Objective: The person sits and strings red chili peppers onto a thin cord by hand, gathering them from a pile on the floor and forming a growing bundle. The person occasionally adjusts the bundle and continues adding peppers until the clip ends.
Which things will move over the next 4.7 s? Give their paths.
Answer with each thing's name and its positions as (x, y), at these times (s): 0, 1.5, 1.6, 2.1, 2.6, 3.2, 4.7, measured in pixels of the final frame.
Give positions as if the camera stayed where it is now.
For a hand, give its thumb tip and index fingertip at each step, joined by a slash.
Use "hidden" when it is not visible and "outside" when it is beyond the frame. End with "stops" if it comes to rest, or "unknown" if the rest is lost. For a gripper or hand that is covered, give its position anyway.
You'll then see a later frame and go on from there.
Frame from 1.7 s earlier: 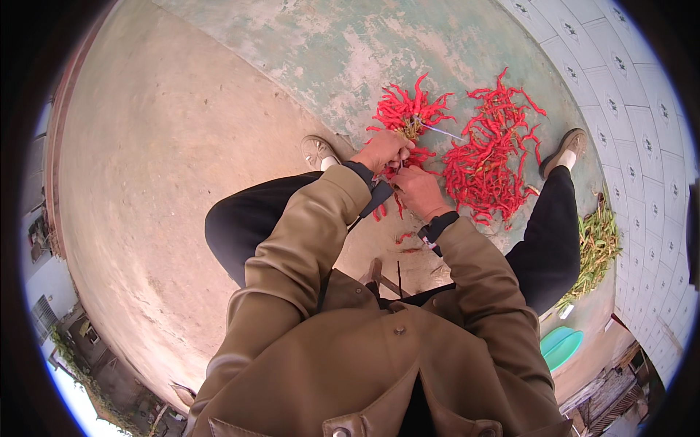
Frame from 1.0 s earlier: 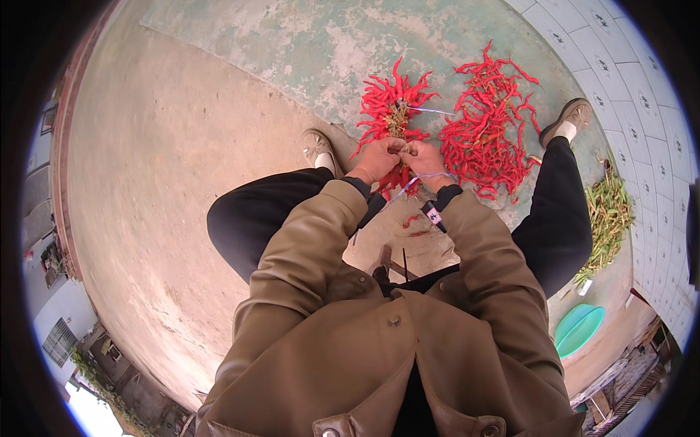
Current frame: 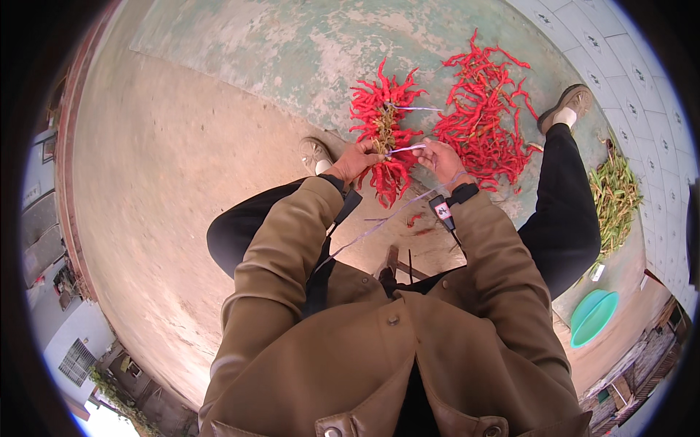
thin pale purple cord: (413, 198) (404, 213) (404, 213) (408, 215) (407, 218) (408, 215) (411, 212)
left hand: (383, 159)/(388, 154) (393, 129)/(402, 131) (394, 128)/(404, 129) (398, 151)/(406, 144) (403, 149)/(407, 146) (406, 153)/(406, 146) (417, 166)/(410, 159)
right hand: (424, 138)/(422, 151) (413, 149)/(405, 140) (411, 153)/(408, 140) (411, 160)/(412, 147) (412, 162)/(409, 155) (417, 150)/(415, 156) (429, 115)/(414, 123)

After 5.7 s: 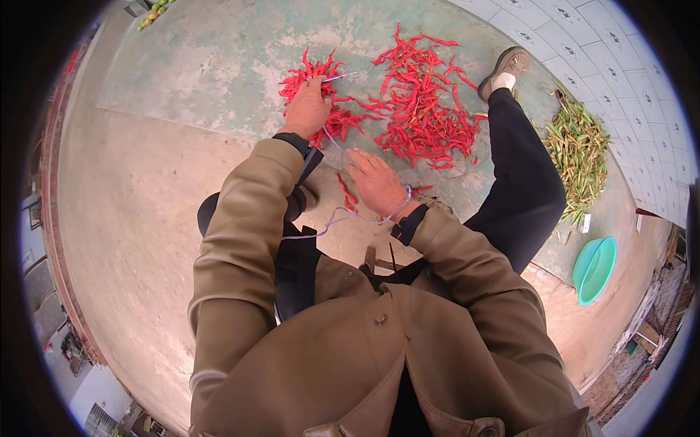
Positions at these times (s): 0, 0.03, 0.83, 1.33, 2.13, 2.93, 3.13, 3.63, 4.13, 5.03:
thin pale purple cord: (348, 211) (346, 211) (332, 142) stops
small bunch of red chili peppers: hidden hidden hidden (439, 139) (439, 138) (560, 193) (608, 157) (488, 161) (517, 169) (442, 147)
left hand: (326, 101)/(322, 81) (329, 95)/(326, 73) (383, 115)/(389, 101) (384, 118)/(387, 107) (425, 142)/(429, 131) (484, 189)/(476, 186) (462, 157)/(458, 151) (410, 177)/(410, 176) (437, 188)/(438, 185) (425, 142)/(423, 135)
right hand: (358, 181)/(351, 168) (360, 189)/(352, 176) (459, 164)/(474, 163) (433, 141)/(439, 141) (449, 149)/(441, 144) (618, 197)/(609, 190) (647, 181)/(642, 174) (492, 147)/(491, 142) (524, 159)/(527, 159) (457, 147)/(457, 149)

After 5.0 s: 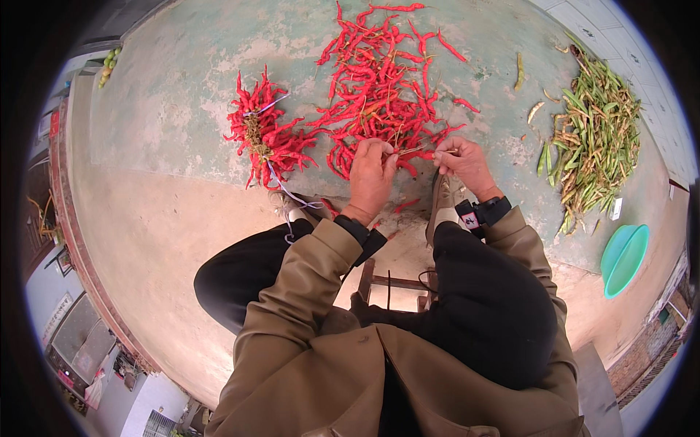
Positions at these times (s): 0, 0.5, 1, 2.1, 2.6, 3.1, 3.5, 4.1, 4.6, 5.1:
small bunch of red chili peppers: (419, 155) (419, 166) (433, 167) (457, 163) (449, 159) (452, 153) (443, 152) (442, 159) (439, 172) (433, 168)
left hand: (392, 158)/(387, 150) (395, 140)/(391, 137) (440, 174)/(433, 138) (451, 176)/(454, 171) (396, 146)/(394, 132) (413, 152)/(413, 146) (442, 162)/(444, 159) (443, 167)/(441, 158) (442, 180)/(438, 174) (386, 155)/(389, 146)
right hand: (439, 153)/(439, 155) (440, 168)/(437, 167) (444, 169)/(443, 169) (464, 176)/(460, 166) (468, 170)/(467, 165) (474, 163)/(472, 163) (457, 162)/(455, 157) (453, 165)/(454, 163) (446, 171)/(449, 171) (452, 169)/(452, 170)

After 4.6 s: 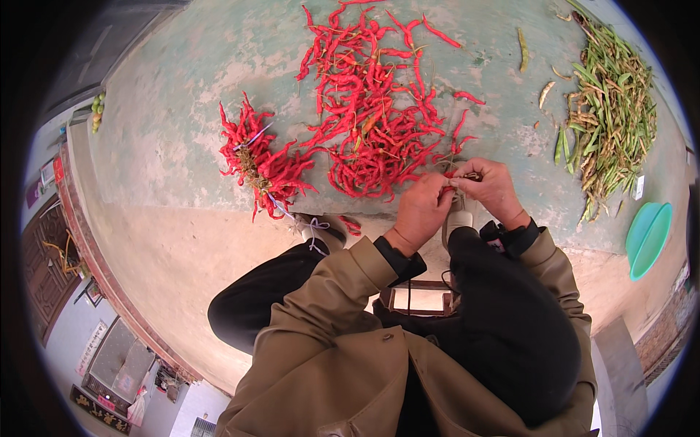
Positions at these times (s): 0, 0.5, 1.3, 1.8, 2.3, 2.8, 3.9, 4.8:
small bunch of red chili peppers: (446, 182) (439, 178) (459, 190) (452, 183) (459, 182) (464, 177) (461, 182) (442, 194)
left hand: (450, 191)/(445, 185) (389, 164)/(391, 155) (465, 184)/(465, 176) (379, 162)/(348, 154) (372, 162)/(340, 140) (400, 167)/(403, 147) (389, 171)/(377, 166) (433, 175)/(429, 157)
right hand: (453, 181)/(457, 180) (459, 178)/(460, 178) (462, 182)/(459, 176) (473, 178)/(473, 175) (479, 175)/(479, 173) (483, 169)/(484, 167) (483, 170)/(484, 172) (454, 180)/(458, 180)

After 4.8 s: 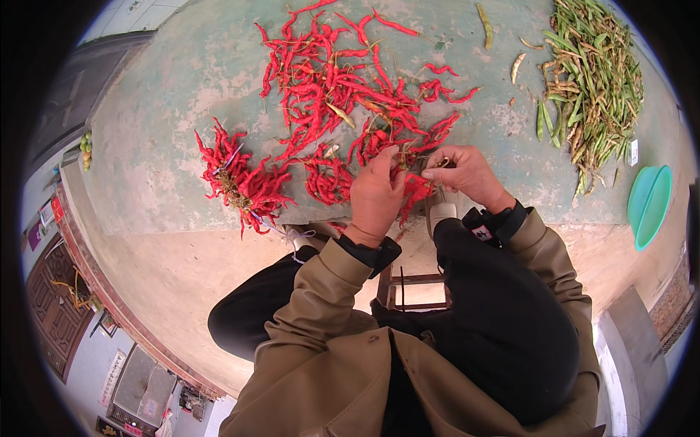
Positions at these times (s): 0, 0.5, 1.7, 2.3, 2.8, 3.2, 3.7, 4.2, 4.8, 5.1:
small bunch of red chili peppers: (416, 189) (430, 184) (428, 187) (423, 195) (418, 190) (430, 195) (420, 183) (428, 184) (432, 180) (434, 179)
left hand: (405, 172)/(397, 154) (426, 186)/(432, 165) (421, 179)/(422, 168) (344, 168)/(342, 159) (411, 175)/(408, 173) (422, 187)/(419, 184) (322, 157)/(318, 159) (341, 158)/(337, 155) (367, 182)/(374, 171) (369, 173)/(370, 165)
right hand: (425, 173)/(431, 173) (438, 173)/(440, 170) (432, 170)/(423, 163) (444, 181)/(439, 180) (426, 177)/(424, 173) (428, 177)/(431, 177) (438, 170)/(440, 169) (447, 172)/(448, 173) (449, 168)/(452, 168) (452, 167)/(454, 169)

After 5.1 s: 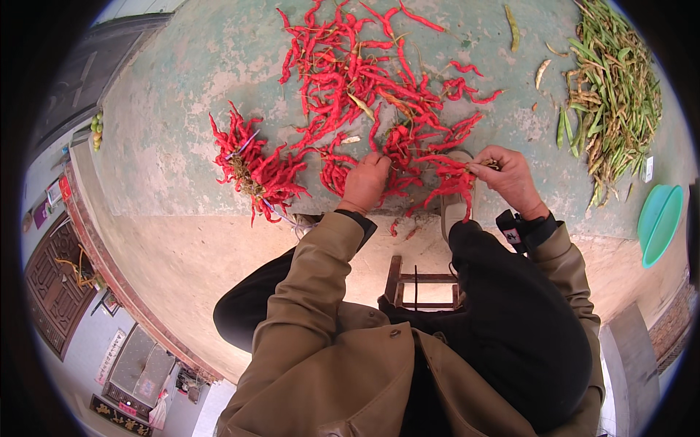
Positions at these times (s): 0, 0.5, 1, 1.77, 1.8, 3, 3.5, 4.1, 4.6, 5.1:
small bunch of red chili peppers: (453, 179) (467, 191) (439, 200) (450, 188) (451, 188) (453, 182) (459, 181) (449, 192) (460, 193) (459, 173)
left hand: (387, 168)/(388, 160) (461, 180)/(462, 170) (394, 160)/(394, 157) (314, 147)/(314, 150) (313, 148)/(313, 149) (395, 172)/(393, 164) (348, 181)/(346, 172) (439, 181)/(438, 172) (454, 194)/(452, 186) (357, 188)/(364, 177)
right hand: (473, 169)/(474, 170) (469, 172)/(463, 166) (455, 184)/(454, 181) (468, 174)/(469, 172) (468, 173)/(469, 171) (469, 172)/(469, 166) (477, 168)/(475, 163) (451, 178)/(453, 173) (460, 179)/(460, 175) (476, 166)/(475, 159)

